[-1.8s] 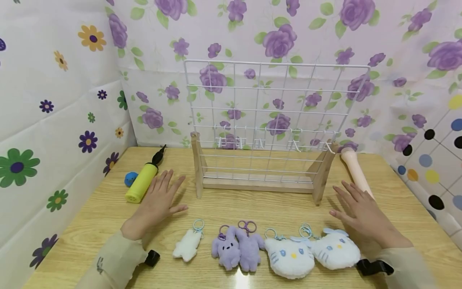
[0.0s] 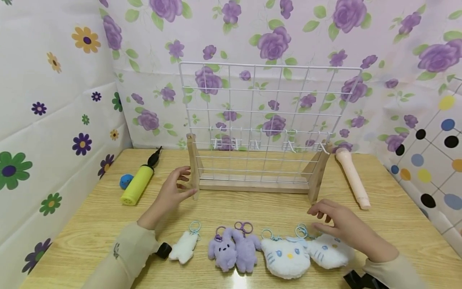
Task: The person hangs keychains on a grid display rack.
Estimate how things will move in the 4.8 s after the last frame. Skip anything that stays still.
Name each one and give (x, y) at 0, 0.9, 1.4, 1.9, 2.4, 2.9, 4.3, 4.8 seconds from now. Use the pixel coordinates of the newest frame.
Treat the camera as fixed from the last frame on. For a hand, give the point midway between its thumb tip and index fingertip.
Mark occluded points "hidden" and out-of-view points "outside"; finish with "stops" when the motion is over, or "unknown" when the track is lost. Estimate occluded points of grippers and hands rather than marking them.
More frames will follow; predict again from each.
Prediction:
white Hello Kitty plush keychain: (330, 252) (330, 252) (330, 252) (327, 255) (329, 255) (330, 255) (318, 223) (322, 209)
right hand: (304, 218) (298, 227) (297, 229) (299, 231) (302, 231) (306, 226) (321, 198) (326, 183)

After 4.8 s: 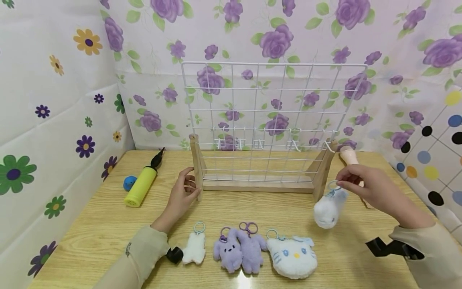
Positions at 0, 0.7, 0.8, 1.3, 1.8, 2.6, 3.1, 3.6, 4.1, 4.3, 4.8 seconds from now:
white Hello Kitty plush keychain: (329, 209) (327, 185) (324, 180) (324, 179) (319, 178) stops
right hand: (332, 182) (334, 159) (334, 156) (331, 152) (328, 151) (333, 148) (329, 156) (315, 178) (301, 193) (296, 198) (284, 210)

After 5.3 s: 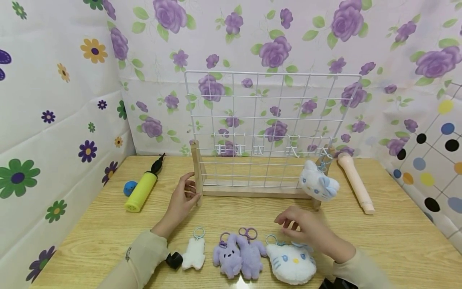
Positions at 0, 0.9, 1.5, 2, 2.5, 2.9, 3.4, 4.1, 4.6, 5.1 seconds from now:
white Hello Kitty plush keychain: (292, 263) (292, 263) (292, 264) (292, 264) (292, 264) (292, 263) (291, 262) (286, 236) (286, 220) (290, 206)
right hand: (275, 225) (267, 235) (268, 235) (268, 234) (270, 231) (274, 226) (280, 223) (285, 211) (289, 192) (295, 179)

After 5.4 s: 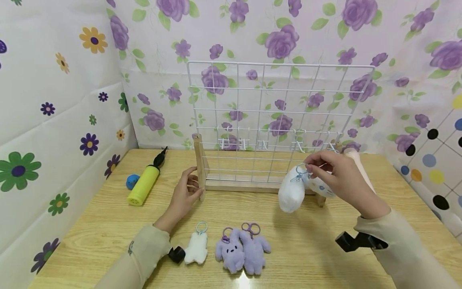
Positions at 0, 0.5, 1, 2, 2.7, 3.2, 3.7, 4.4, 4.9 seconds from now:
white Hello Kitty plush keychain: (292, 191) (296, 180) (295, 179) stops
right hand: (302, 166) (303, 153) (301, 152) (304, 148) (296, 167) (276, 186) (259, 202) (252, 220) (251, 226)

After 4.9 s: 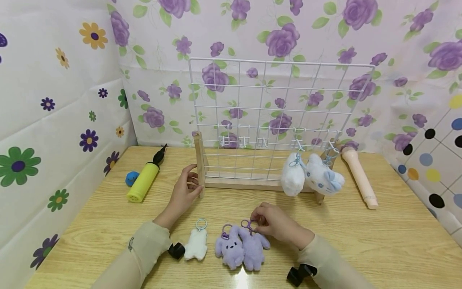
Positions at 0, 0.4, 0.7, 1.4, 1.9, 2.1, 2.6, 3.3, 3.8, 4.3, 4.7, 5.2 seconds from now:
purple plush bunny keychain: (253, 250) (253, 250) (254, 250) (254, 250) (256, 250) (257, 249) (259, 231) (262, 201) (262, 176) (261, 169) stops
right hand: (251, 223) (252, 223) (253, 222) (255, 218) (257, 221) (258, 221) (261, 209) (266, 175) (267, 151) (265, 145) stops

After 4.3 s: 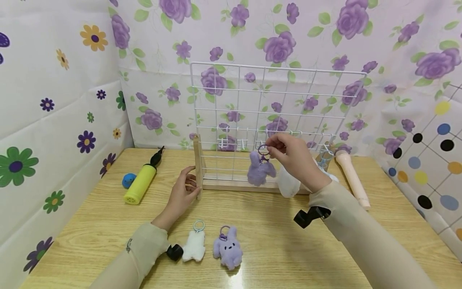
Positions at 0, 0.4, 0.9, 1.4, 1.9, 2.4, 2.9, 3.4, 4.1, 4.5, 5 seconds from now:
right hand: (263, 147) (262, 146) (262, 147) (264, 146) (266, 150) (258, 168) (248, 188) (233, 206) (221, 219) (222, 226) (223, 228)

